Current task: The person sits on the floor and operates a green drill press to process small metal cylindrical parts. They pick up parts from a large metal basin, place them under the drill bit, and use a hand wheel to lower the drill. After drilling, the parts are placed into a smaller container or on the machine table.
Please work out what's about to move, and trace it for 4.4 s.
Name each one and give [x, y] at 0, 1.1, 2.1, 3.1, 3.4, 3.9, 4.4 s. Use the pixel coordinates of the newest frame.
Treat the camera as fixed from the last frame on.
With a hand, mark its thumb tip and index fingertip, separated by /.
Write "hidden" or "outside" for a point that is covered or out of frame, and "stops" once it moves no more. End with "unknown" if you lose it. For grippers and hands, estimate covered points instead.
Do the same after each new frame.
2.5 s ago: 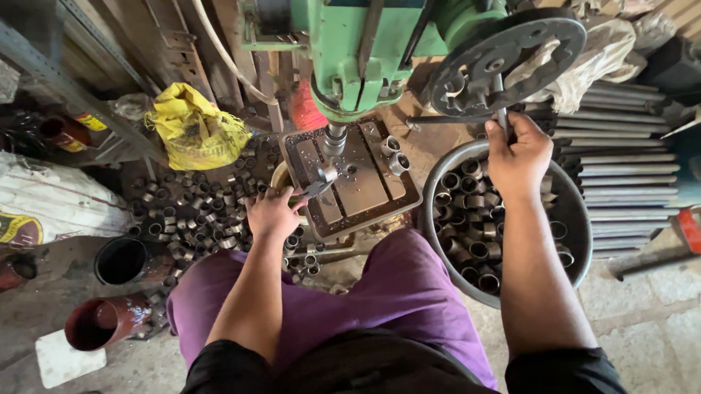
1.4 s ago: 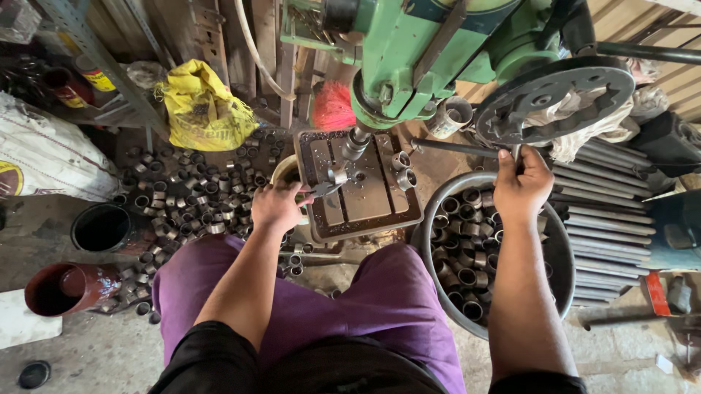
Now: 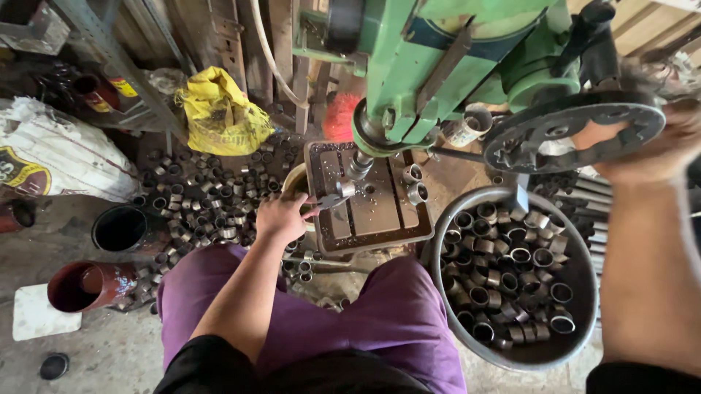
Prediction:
drill press hand wheel with feed levers: [567, 131] [565, 118] [598, 134] stops
red-handled pliers: [321, 205] [327, 199] [332, 195] [276, 209] [240, 216] [304, 236] [362, 246]
short metal sleeve: [346, 189] [353, 185] [356, 174] [299, 190] hidden hidden hidden
short metal sleeve: hidden hidden hidden hidden hidden [467, 251] [412, 238]
left hand: [312, 215]/[304, 199] [323, 206]/[309, 198] [328, 207]/[314, 193] [272, 220]/[265, 210] [253, 224]/[227, 211] [311, 239]/[318, 238] [355, 255]/[358, 247]
right hand: [568, 118]/[560, 112] [553, 168]/[565, 150] [632, 226]/outside [524, 297]/[530, 284] [530, 291]/[535, 288] [493, 246]/[475, 238] [420, 235]/[416, 240]

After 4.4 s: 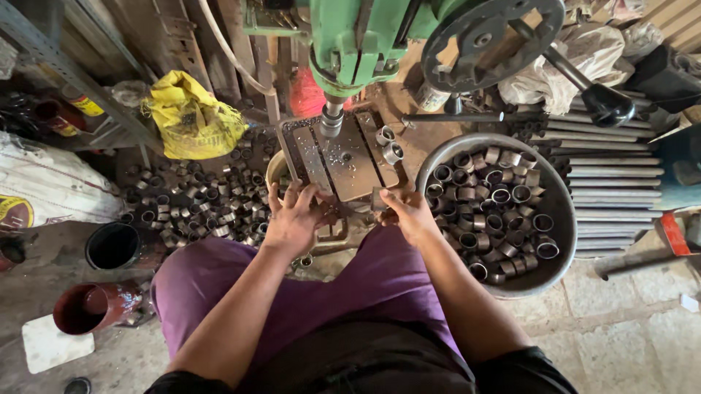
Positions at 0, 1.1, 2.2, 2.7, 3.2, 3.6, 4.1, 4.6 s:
drill press hand wheel with feed levers: [487, 39] [486, 47] [484, 49] [484, 47] [495, 53] [504, 53] [501, 50] [520, 55]
red-handled pliers: [331, 210] [300, 178] stops
short metal sleeve: [380, 198] [319, 159] [323, 157] [323, 159] [319, 163] stops
left hand: [325, 219]/[328, 212] [299, 186]/[287, 178] [301, 186]/[289, 173] [300, 187]/[290, 174] [297, 191]/[290, 181] [299, 191]/[288, 182] [296, 190]/[284, 184] [297, 196]/[285, 181]
right hand: [386, 193]/[385, 199] [526, 103]/[539, 92] [485, 105]/[486, 101] [478, 105]/[479, 103] [472, 111]/[477, 114] [472, 112]/[472, 117] [477, 104]/[467, 113] [498, 44]/[481, 46]

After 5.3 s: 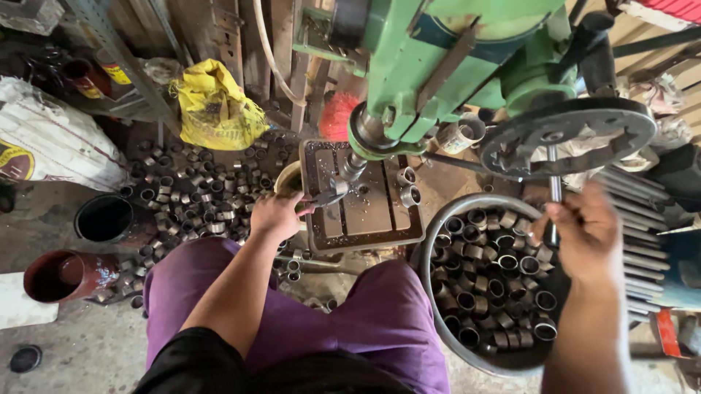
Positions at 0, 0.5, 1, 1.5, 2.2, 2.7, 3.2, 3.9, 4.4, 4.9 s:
drill press hand wheel with feed levers: [561, 137] [555, 135] [553, 132] [599, 131] [599, 131] [599, 131] [599, 131] [599, 131] [588, 135] [563, 136]
red-handled pliers: [318, 201] [314, 201] [318, 201] [317, 192] [252, 193] [305, 223] [367, 240] [358, 231] [327, 200] [326, 200]
short metal sleeve: [340, 187] [338, 187] [340, 186] [338, 178] [292, 182] hidden hidden hidden hidden hidden
short metal sleeve: hidden hidden hidden hidden hidden [478, 267] [408, 233] [399, 232] [351, 187] [350, 188]
left hand: [310, 208]/[302, 198] [310, 210]/[301, 199] [311, 210]/[303, 201] [299, 206]/[299, 186] [242, 219]/[246, 208] [292, 236]/[303, 234] [350, 248]/[356, 240] [332, 227]/[344, 222] [321, 207]/[312, 197] [322, 207]/[309, 196]
right hand: [544, 206]/[551, 170] [534, 212]/[530, 186] [511, 196]/[513, 175] [586, 233]/[665, 215] [499, 295]/[509, 283] [484, 270]/[491, 254] [418, 223]/[412, 219] [405, 217]/[409, 212] [658, 223]/[664, 200] [537, 188]/[534, 180]

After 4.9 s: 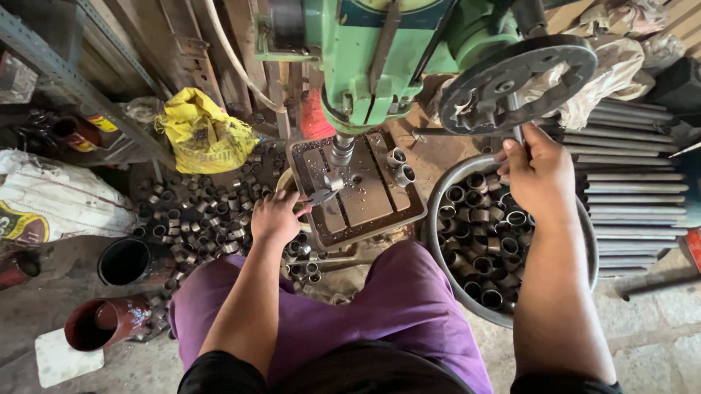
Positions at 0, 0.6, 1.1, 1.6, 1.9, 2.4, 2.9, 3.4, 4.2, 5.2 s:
right hand: [507, 143]/[503, 135] [511, 139]/[507, 136] [505, 131]/[501, 133] [509, 136]/[505, 130] [502, 132]/[499, 133] [501, 133]/[498, 137] [509, 137]/[506, 136] [498, 135]/[499, 136] [494, 127]/[490, 136] outside

